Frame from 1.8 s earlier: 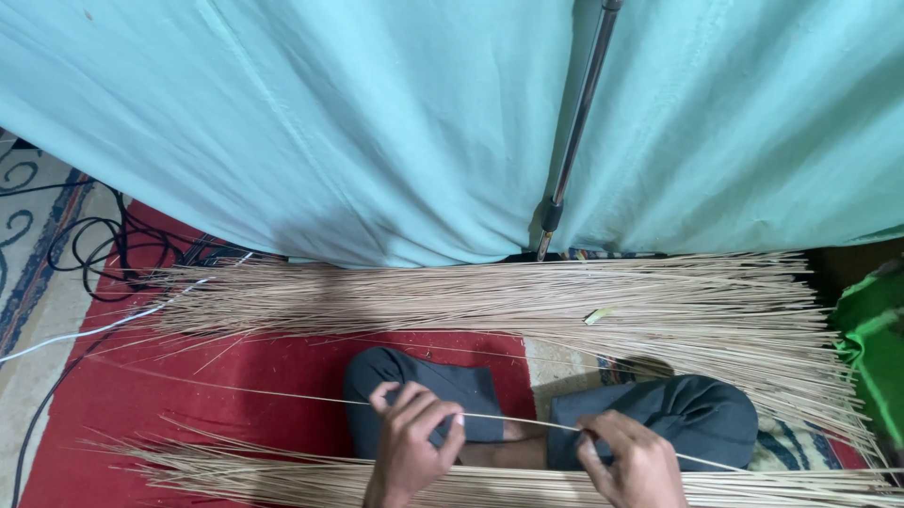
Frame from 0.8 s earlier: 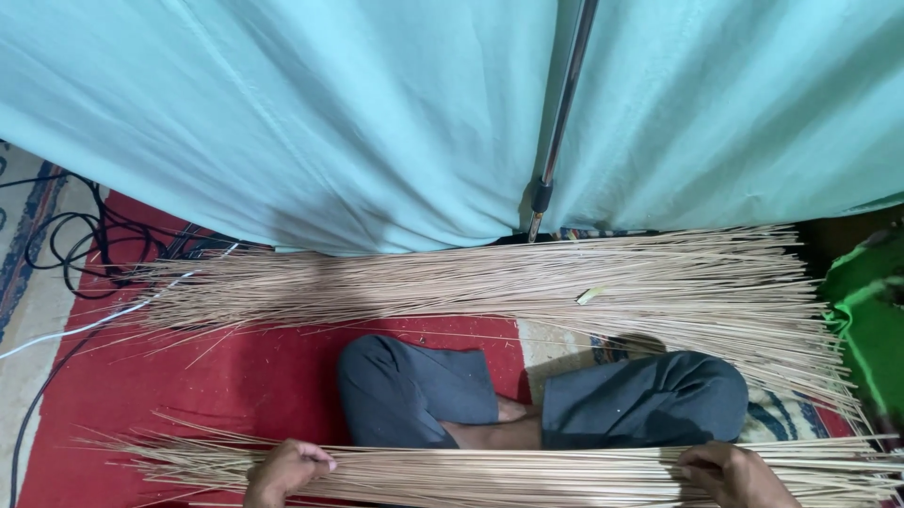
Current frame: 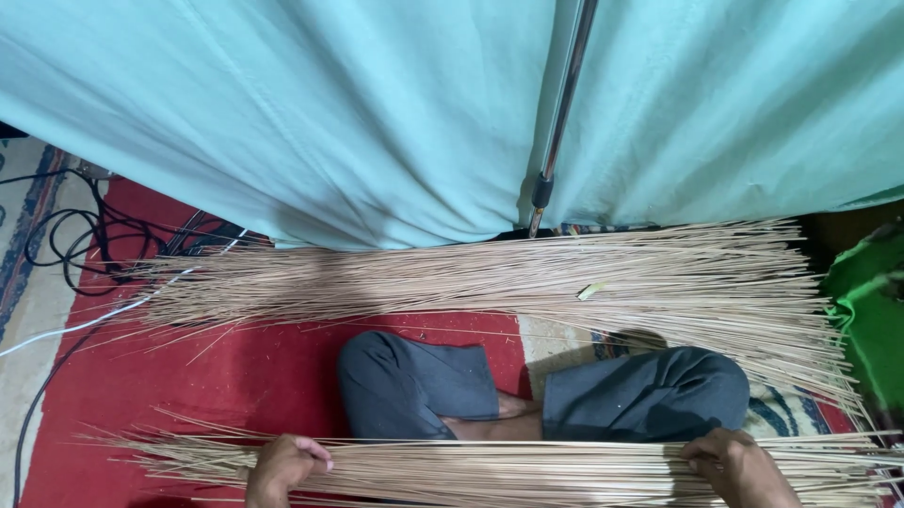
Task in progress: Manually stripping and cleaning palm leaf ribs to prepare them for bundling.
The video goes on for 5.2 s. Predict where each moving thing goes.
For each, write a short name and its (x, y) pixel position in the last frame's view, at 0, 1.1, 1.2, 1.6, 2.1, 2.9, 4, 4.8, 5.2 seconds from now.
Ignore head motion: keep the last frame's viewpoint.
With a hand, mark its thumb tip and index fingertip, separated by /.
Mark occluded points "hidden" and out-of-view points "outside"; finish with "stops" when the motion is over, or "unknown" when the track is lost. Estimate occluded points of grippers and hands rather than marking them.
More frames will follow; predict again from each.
left hand: (333, 467)/(327, 462) (464, 322)/(466, 316) (466, 320)/(468, 315) (464, 325)/(464, 318) (459, 321)/(460, 312) (458, 324)/(459, 315) (454, 314)/(455, 299) (477, 315)/(480, 312) (459, 310)/(460, 308)
right hand: (698, 467)/(688, 458) (542, 317)/(527, 300) (534, 321)/(524, 301) (534, 322)/(527, 308) (546, 310)/(542, 305) (576, 309)/(563, 307) (559, 301)/(557, 295) (521, 318)/(513, 310) (557, 302)/(551, 300)

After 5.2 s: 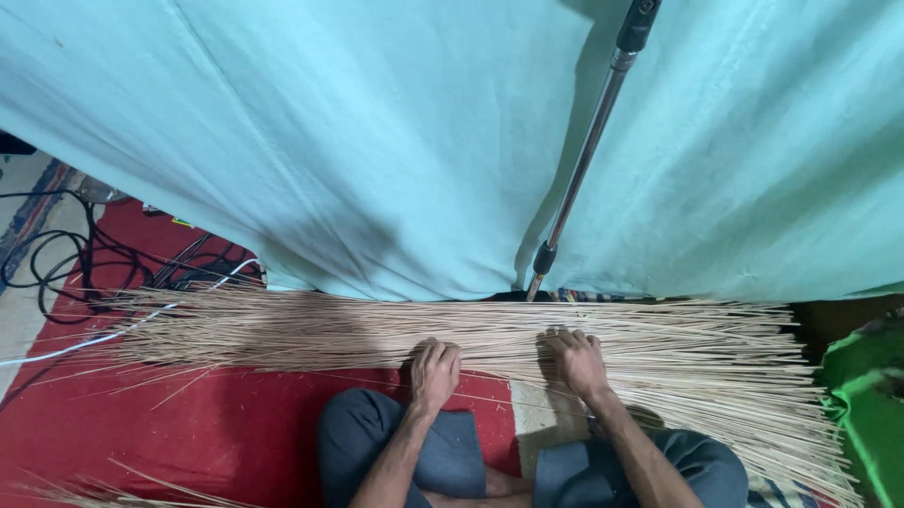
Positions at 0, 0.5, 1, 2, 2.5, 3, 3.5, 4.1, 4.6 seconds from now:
thin palm leaf rib: hidden hidden (559, 359) (463, 431) (467, 454) (444, 436) (482, 465) (459, 433) (439, 425)
left hand: (457, 351)/(457, 349) (460, 352)/(461, 352) (432, 360)/(439, 345) (357, 425)/(369, 409) (471, 458)/(477, 450) (396, 443)/(397, 434) (496, 465)/(494, 462) (496, 446)/(495, 435) (454, 431)/(446, 428)
right hand: (556, 351)/(550, 348) (520, 365)/(512, 357) (551, 367)/(541, 354) (544, 459)/(541, 444) (515, 471)/(508, 455) (583, 455)/(583, 442) (536, 478)/(534, 465) (585, 458)/(584, 443) (623, 452)/(623, 432)

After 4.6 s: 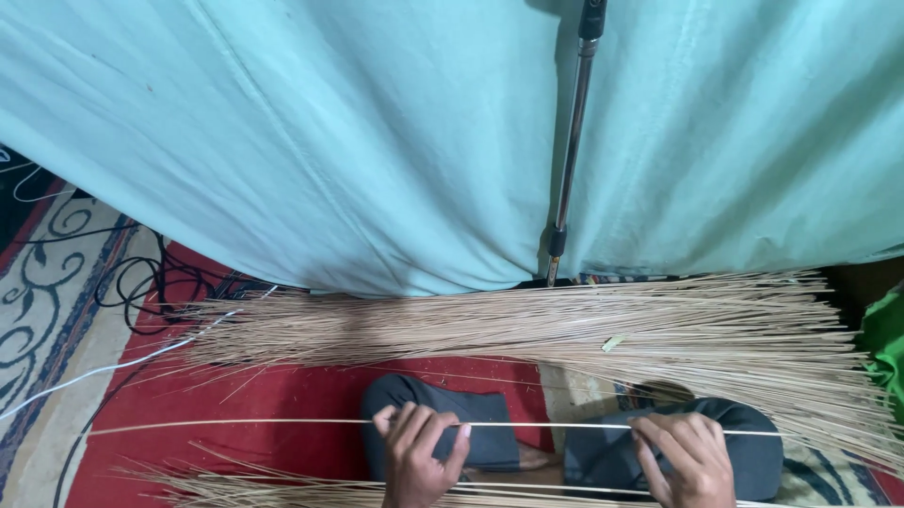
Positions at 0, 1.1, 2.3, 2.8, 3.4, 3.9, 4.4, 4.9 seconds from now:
thin palm leaf rib: (452, 423) (445, 430) (457, 426) (473, 434) (490, 441) (485, 457) (481, 471) (485, 472)
left hand: (465, 428)/(458, 425) (457, 431)/(450, 431) (520, 439)/(505, 435) (528, 450)/(513, 449) (439, 433)/(420, 436) (446, 449)/(433, 451) (368, 467)/(352, 468) (376, 464)/(364, 452)
right hand: (637, 444)/(635, 423) (674, 452)/(673, 435) (608, 462)/(607, 448) (606, 478)/(601, 467) (658, 484)/(661, 476) (605, 493)/(600, 483) (660, 497)/(662, 495) (659, 487)/(650, 471)

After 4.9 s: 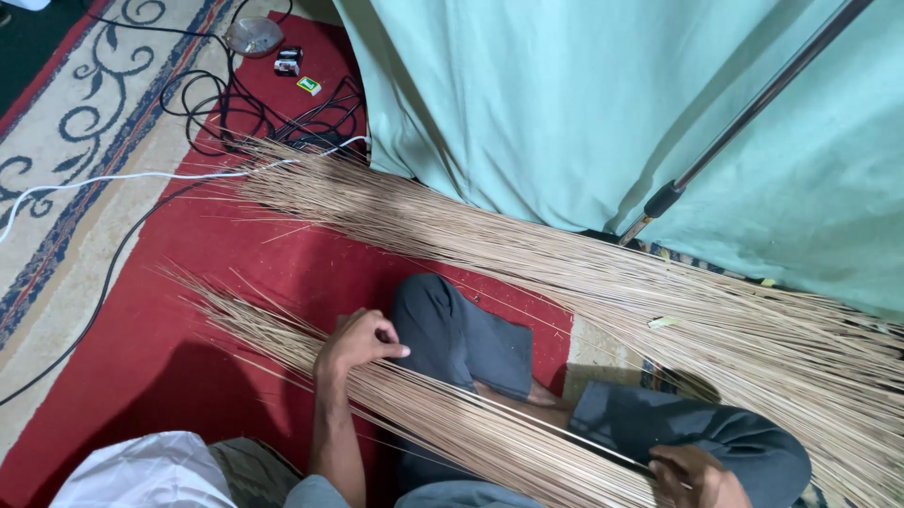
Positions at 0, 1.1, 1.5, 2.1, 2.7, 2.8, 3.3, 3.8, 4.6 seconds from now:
left hand: (403, 359)/(394, 345) (517, 279)/(523, 274) (516, 275)/(521, 271) (506, 268)/(510, 255) (521, 269)/(523, 267) (524, 274)/(529, 263) (521, 279)/(524, 269) (520, 262)/(521, 263) (545, 250)/(555, 239)
right hand: (660, 474)/(656, 459) (621, 305)/(624, 294) (639, 307)/(643, 301) (700, 319)/(694, 305) (607, 315)/(616, 293) (613, 314)/(620, 298) (651, 308)/(651, 302) (669, 309)/(673, 294) (632, 283)/(635, 281)

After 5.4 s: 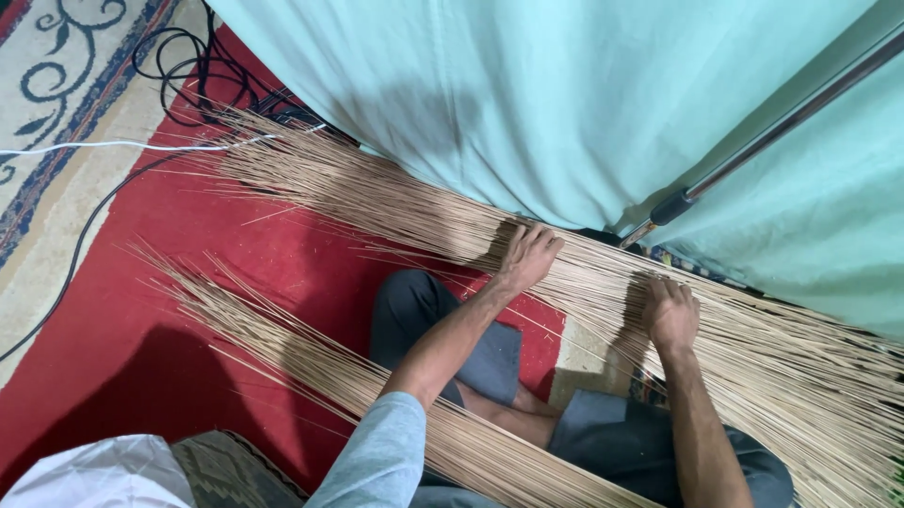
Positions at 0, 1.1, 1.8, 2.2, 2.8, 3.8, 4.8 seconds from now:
thin palm leaf rib: hidden hidden (574, 244) (580, 269) (577, 367) (557, 366) (504, 363)
left hand: (550, 247)/(555, 244) (546, 246)/(547, 243) (529, 239)/(539, 234) (456, 233)/(468, 224) (430, 304)/(442, 296) (412, 320)/(424, 317) (490, 364)/(482, 351)
right hand: (650, 288)/(650, 283) (634, 282)/(632, 276) (632, 285)/(636, 280) (706, 319)/(685, 306) (610, 396)/(624, 368) (596, 390)/(596, 372) (616, 405)/(617, 389)

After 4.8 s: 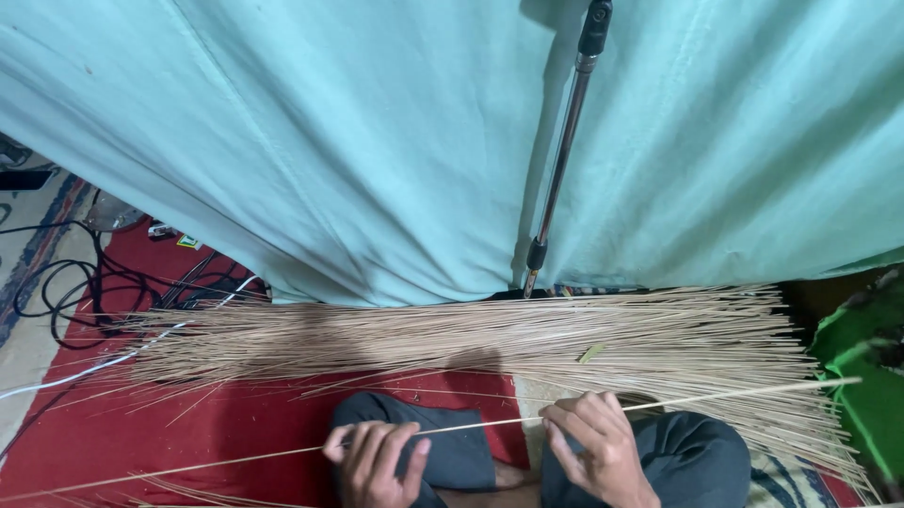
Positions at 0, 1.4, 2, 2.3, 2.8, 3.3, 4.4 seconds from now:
thin palm leaf rib: (438, 430) (341, 447) (318, 452) (310, 454) (284, 460) (278, 460) (319, 449)
left hand: (426, 437)/(416, 427) (429, 434)/(421, 437) (492, 439)/(491, 428) (470, 439)/(471, 435) (466, 438)/(462, 427) (501, 441)/(501, 431) (487, 441)/(483, 432)
right hand: (549, 426)/(544, 411) (562, 428)/(560, 409) (523, 443)/(519, 427) (532, 448)/(520, 424) (557, 437)/(547, 417) (534, 449)/(522, 432) (527, 448)/(522, 434)

